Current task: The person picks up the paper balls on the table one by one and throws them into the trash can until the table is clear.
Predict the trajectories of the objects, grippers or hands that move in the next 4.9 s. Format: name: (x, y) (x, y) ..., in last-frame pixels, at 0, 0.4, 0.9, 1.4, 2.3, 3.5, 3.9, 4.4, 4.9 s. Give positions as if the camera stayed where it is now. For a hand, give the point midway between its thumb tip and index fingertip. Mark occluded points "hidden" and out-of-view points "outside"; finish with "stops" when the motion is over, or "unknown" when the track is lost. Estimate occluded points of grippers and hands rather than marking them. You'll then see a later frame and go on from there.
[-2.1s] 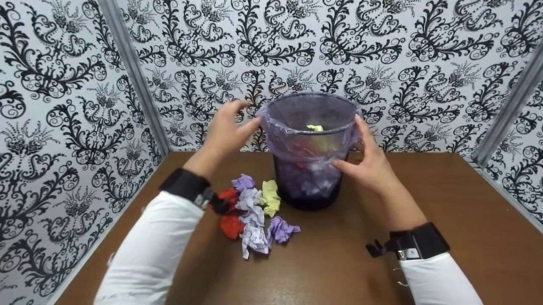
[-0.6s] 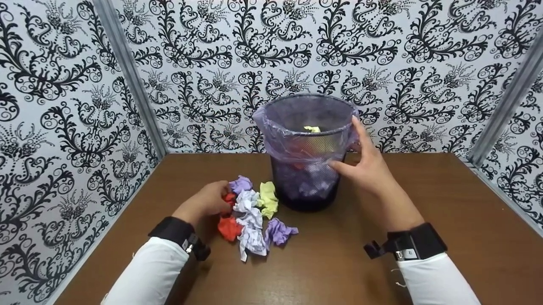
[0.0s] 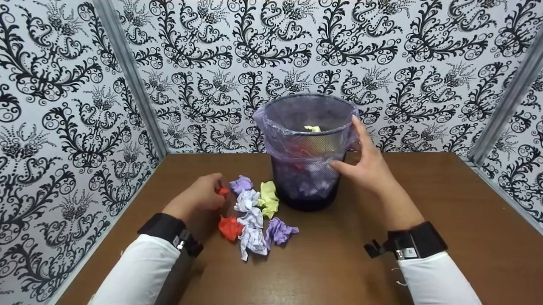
red crumpled paper ball: (222, 191) (224, 167) (248, 121) (287, 103) (303, 116) hidden hidden hidden hidden
red crumpled paper ball: (230, 228) (230, 228) (230, 228) (230, 228) (230, 228) (230, 228) (230, 231) (226, 230) (215, 221)
left hand: (224, 198) (226, 171) (255, 124) (292, 106) (302, 117) (236, 191) (237, 219) (233, 227) (222, 222)

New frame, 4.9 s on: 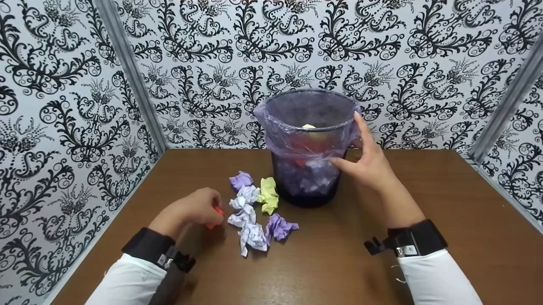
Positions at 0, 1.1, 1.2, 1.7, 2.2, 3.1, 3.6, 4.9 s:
red crumpled paper ball: (216, 217) (260, 106) (268, 100) (297, 81) (324, 93) hidden hidden hidden
left hand: (222, 218) (271, 108) (277, 101) (302, 88) (328, 104) (282, 93) (243, 136) (236, 195)

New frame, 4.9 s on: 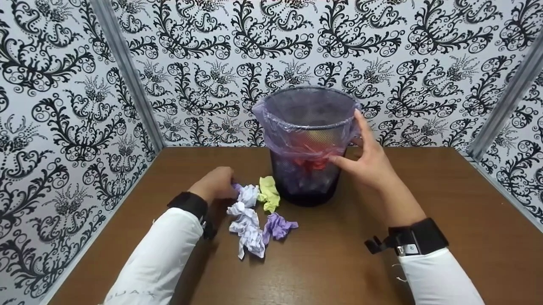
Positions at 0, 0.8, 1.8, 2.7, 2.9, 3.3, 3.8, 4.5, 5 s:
purple crumpled paper ball: (237, 188) (233, 172) (264, 105) (314, 80) (330, 116) hidden hidden hidden hidden
left hand: (234, 194) (235, 177) (270, 106) (316, 94) (334, 100) (333, 108) (295, 126) (248, 201) (248, 223)

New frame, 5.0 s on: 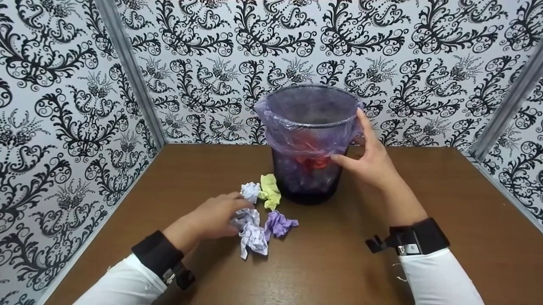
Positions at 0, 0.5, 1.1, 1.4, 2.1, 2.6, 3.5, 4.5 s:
white crumpled paper ball: (245, 218) (241, 221) (232, 215) (225, 195) (240, 129) (282, 93) (310, 94) hidden
left hand: (249, 220) (243, 224) (236, 220) (231, 202) (247, 130) (290, 93) (314, 98) (303, 103)

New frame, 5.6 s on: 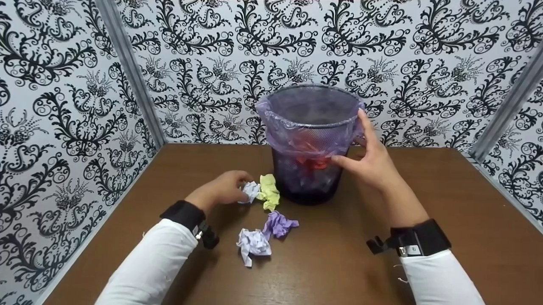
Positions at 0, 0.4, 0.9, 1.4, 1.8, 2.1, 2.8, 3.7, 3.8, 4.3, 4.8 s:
white crumpled paper ball: (249, 191) (248, 192) (240, 184) (238, 139) (251, 99) (285, 81) (301, 92) hidden hidden hidden hidden
left hand: (252, 192) (249, 195) (240, 189) (240, 143) (256, 103) (286, 86) (304, 95) (299, 92) (292, 96) (266, 160) (271, 192)

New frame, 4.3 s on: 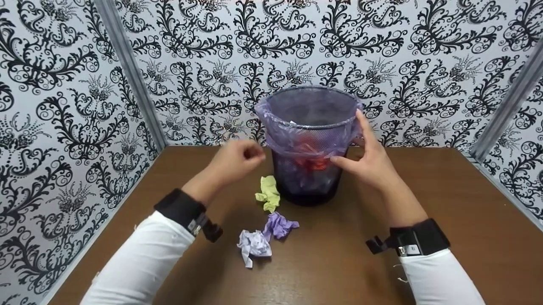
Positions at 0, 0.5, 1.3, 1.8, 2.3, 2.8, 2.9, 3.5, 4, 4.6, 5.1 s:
yellow crumpled paper ball: (268, 194) (270, 195) (264, 199) (257, 165) (279, 118) (293, 86) (295, 86) (299, 100) (291, 114) stops
left hand: (265, 161) (271, 193) (262, 204) (258, 172) (280, 126) (294, 91) (297, 91) (301, 97) (292, 97) (264, 208) (261, 239)

